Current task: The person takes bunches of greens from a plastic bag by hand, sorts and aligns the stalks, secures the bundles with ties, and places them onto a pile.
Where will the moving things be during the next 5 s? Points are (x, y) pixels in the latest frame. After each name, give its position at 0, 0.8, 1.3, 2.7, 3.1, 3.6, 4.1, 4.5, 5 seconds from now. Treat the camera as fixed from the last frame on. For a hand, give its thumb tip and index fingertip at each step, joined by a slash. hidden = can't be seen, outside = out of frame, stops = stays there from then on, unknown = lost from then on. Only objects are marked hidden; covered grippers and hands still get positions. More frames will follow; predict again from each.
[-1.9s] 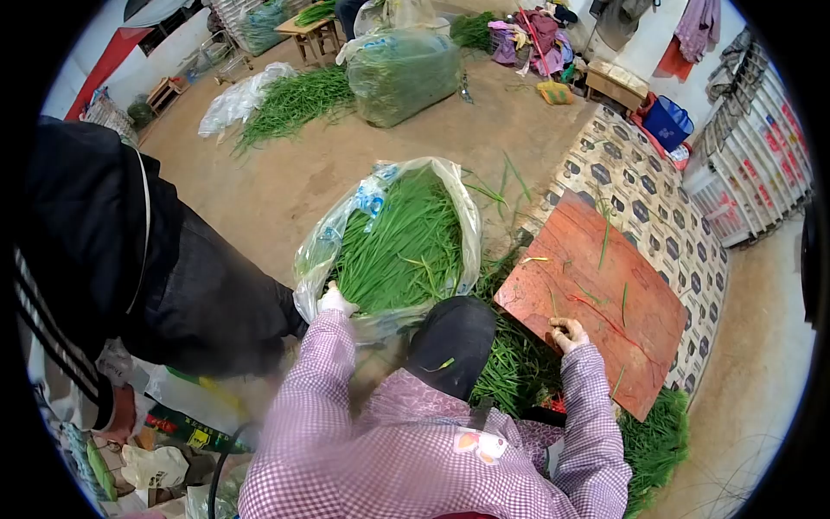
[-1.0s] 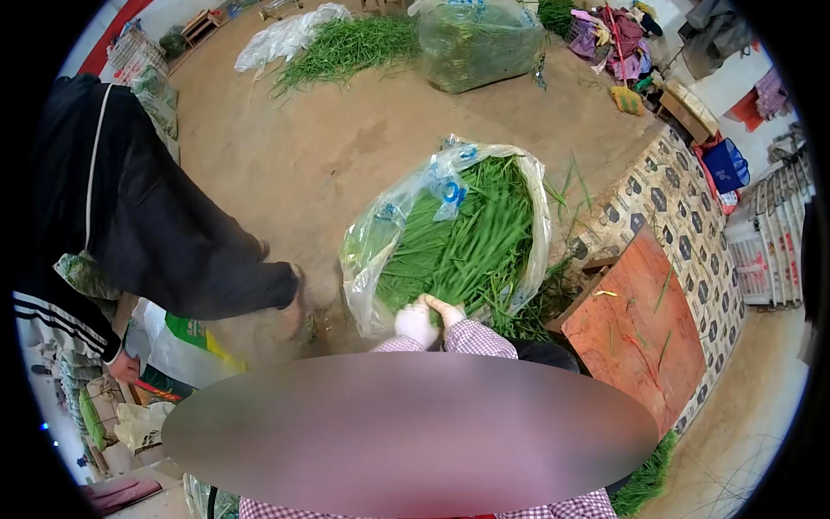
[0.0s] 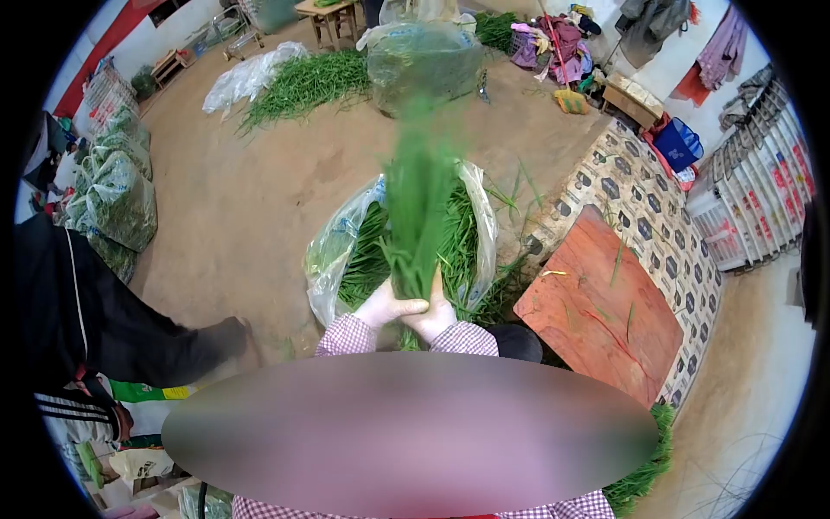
bunch of green chives: (418, 214) (730, 281) (644, 270) (465, 300) (463, 317) (462, 336) (474, 347) (479, 351) (458, 334)
left hand: (425, 304)/(422, 266) (660, 362)/(675, 309) (648, 322)/(653, 279) (405, 233)/(412, 262) (405, 245)/(408, 275) (414, 258)/(421, 288) (424, 266)/(432, 295) (442, 275)/(446, 299) (407, 252)/(413, 279)
right hand: (400, 302)/(423, 270) (692, 315)/(706, 286) (624, 314)/(627, 280) (540, 374)/(538, 370) (535, 370)/(528, 367) (528, 427)/(518, 427) (535, 392)/(559, 336) (520, 356)/(524, 352) (533, 384)/(527, 359)

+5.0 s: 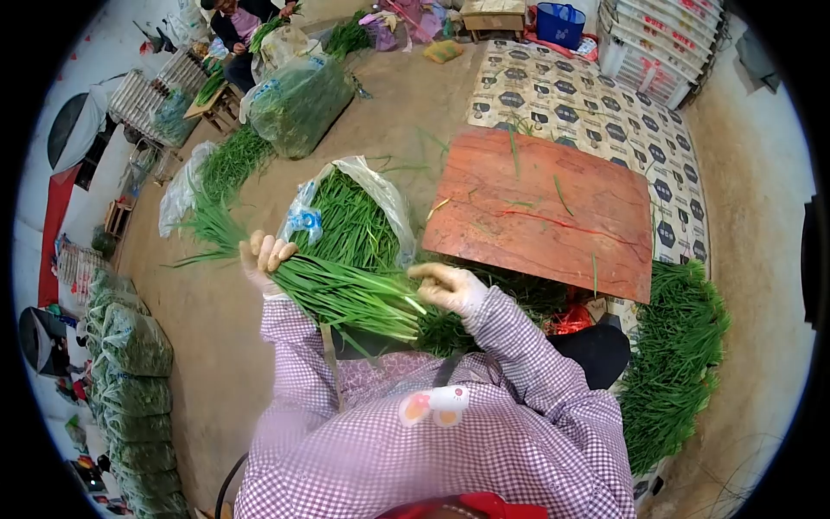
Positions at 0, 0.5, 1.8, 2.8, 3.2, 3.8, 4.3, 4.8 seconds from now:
bunch of green chives: (318, 280) (317, 285) (318, 276) (316, 270) (315, 269) (317, 273) (319, 267) (320, 261)
left hand: (241, 241)/(254, 255) (242, 240)/(254, 255) (253, 240)/(261, 251) (260, 231)/(270, 242) (265, 229)/(273, 240) (251, 237)/(260, 248) (255, 230)/(264, 242) (262, 224)/(271, 237)
right hand: (421, 295)/(413, 277) (437, 299)/(416, 258) (489, 320)/(488, 293) (391, 300)/(390, 279) (387, 291)/(391, 284) (473, 353)/(474, 344) (400, 290)/(416, 262) (457, 295)/(462, 290)

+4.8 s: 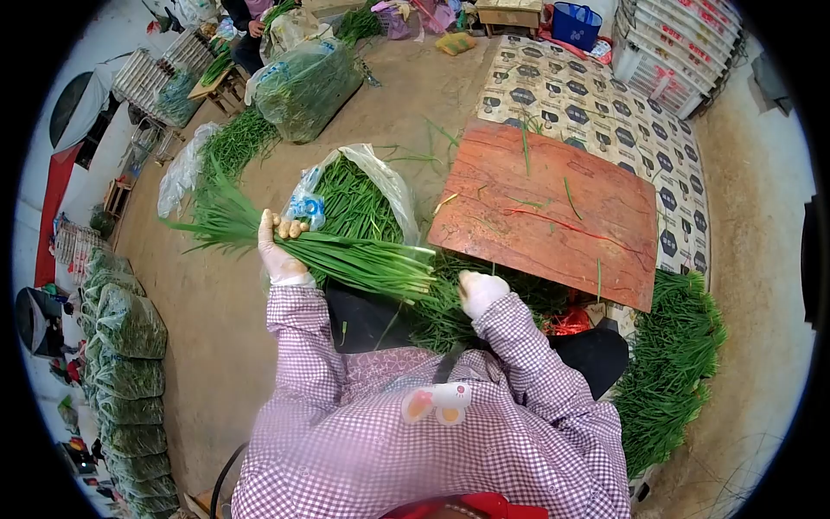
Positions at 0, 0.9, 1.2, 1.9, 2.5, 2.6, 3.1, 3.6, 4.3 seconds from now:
bunch of green chives: (324, 253) (329, 245) (334, 240) (340, 232) (343, 229) (340, 223) (370, 223) (341, 243) (329, 271)
left hand: (265, 212)/(274, 226) (266, 204)/(274, 218) (276, 201)/(284, 215) (270, 206)/(280, 216) (269, 205)/(280, 218) (266, 204)/(275, 217) (295, 198)/(306, 212) (265, 209)/(275, 223) (244, 228)/(258, 244)
right hand: (462, 293)/(468, 288) (424, 291)/(424, 300) (433, 269)/(422, 284) (426, 268)/(418, 273) (445, 250)/(441, 256) (465, 257)/(460, 271) (360, 272)/(372, 240) (446, 318)/(457, 267) (484, 294)/(474, 297)

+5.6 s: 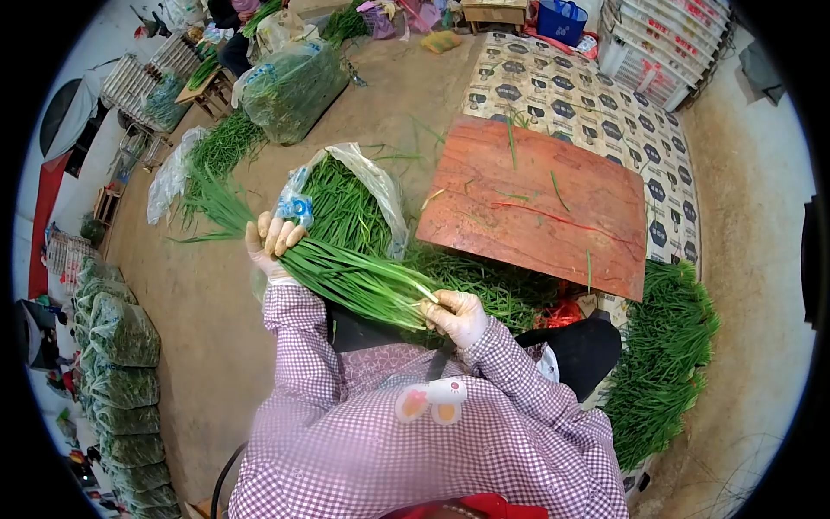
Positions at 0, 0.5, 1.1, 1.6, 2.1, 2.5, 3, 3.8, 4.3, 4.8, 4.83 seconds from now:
bunch of green chives: (327, 270) (313, 264) (324, 268) (325, 271) (304, 274) (306, 279) (320, 280) (471, 179) (530, 205) (499, 196) (498, 195)
left hand: (248, 223)/(261, 237) (231, 228)/(244, 238) (246, 230)/(258, 240) (250, 230)/(262, 241) (225, 239)/(236, 250) (225, 243)/(239, 256) (241, 236)/(254, 250) (506, 197)/(496, 167) (478, 305)/(488, 261) (482, 310)/(494, 292) (479, 306)/(492, 290)
right hand: (423, 308)/(418, 310) (499, 300)/(500, 297) (406, 316)/(409, 297) (400, 313)/(407, 309) (471, 327)/(475, 317) (398, 292)/(394, 281) (430, 298)/(431, 298) (427, 240)/(441, 183) (543, 178)/(523, 154) (511, 164)/(490, 154) (517, 164)/(490, 159)

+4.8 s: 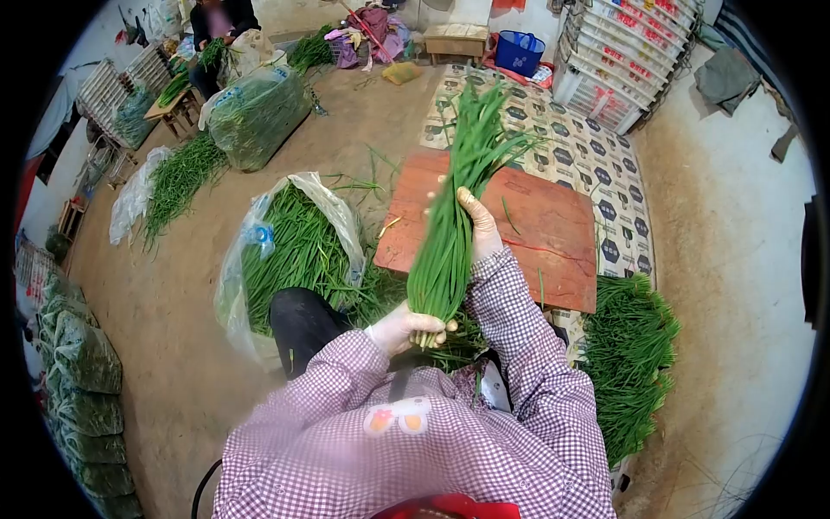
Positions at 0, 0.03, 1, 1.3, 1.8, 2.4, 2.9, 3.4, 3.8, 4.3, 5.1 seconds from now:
bunch of green chives: (454, 221) (453, 220) (412, 234) (412, 237) (405, 238) (405, 236) (412, 242) (401, 236) stops
left hand: (441, 325)/(452, 309) (438, 323)/(449, 308) (421, 322)/(424, 309) (424, 328)/(424, 316) (420, 330)/(423, 319) (420, 327)/(422, 315) (420, 327)/(422, 318) (409, 305)/(419, 306) (414, 307)/(418, 302) (415, 304)/(413, 292) (393, 281)/(408, 285)
right hand: (465, 191)/(445, 183) (470, 191)/(445, 187) (445, 236)/(433, 238) (431, 182)/(431, 160) (415, 187)/(414, 189) (435, 269)/(414, 253) (463, 146)/(457, 149) (433, 292)/(433, 302) (421, 283)/(433, 302) (408, 264)/(411, 274) (428, 276)/(421, 276)

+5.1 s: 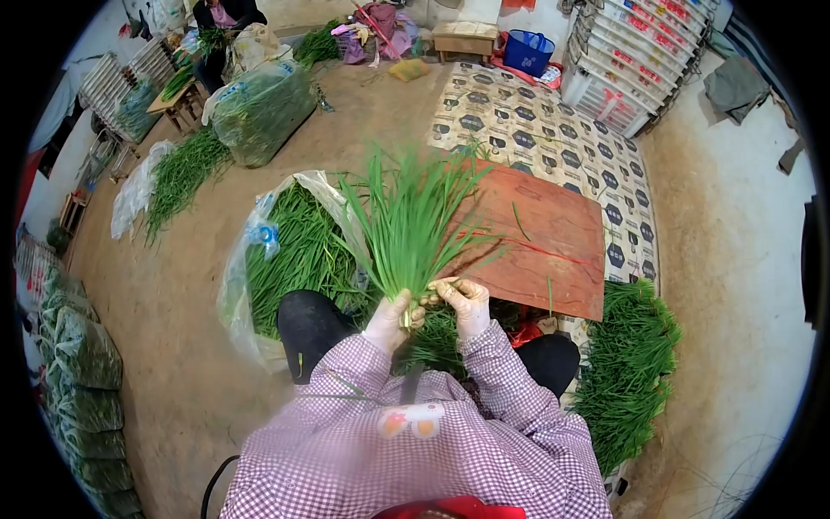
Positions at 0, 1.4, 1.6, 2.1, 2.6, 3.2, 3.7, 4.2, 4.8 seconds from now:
bunch of green chives: (407, 240) (501, 206) (521, 201) (520, 181) (540, 207) (521, 225) (524, 220) stops
left hand: (404, 290)/(419, 293) (433, 289)/(434, 248) (448, 289)/(449, 246) (517, 252)/(511, 205) (548, 225)/(533, 200) (494, 223)/(483, 192) (274, 351)/(269, 326) (292, 295)/(289, 284) (231, 242)/(216, 225)
right hand: (440, 287)/(433, 285) (461, 247)/(463, 230) (493, 232)/(496, 216) (503, 235)/(505, 207) (543, 194)/(536, 198) (545, 202)/(568, 190) (357, 249)/(353, 234) (344, 283)/(349, 264) (333, 213)/(334, 192)

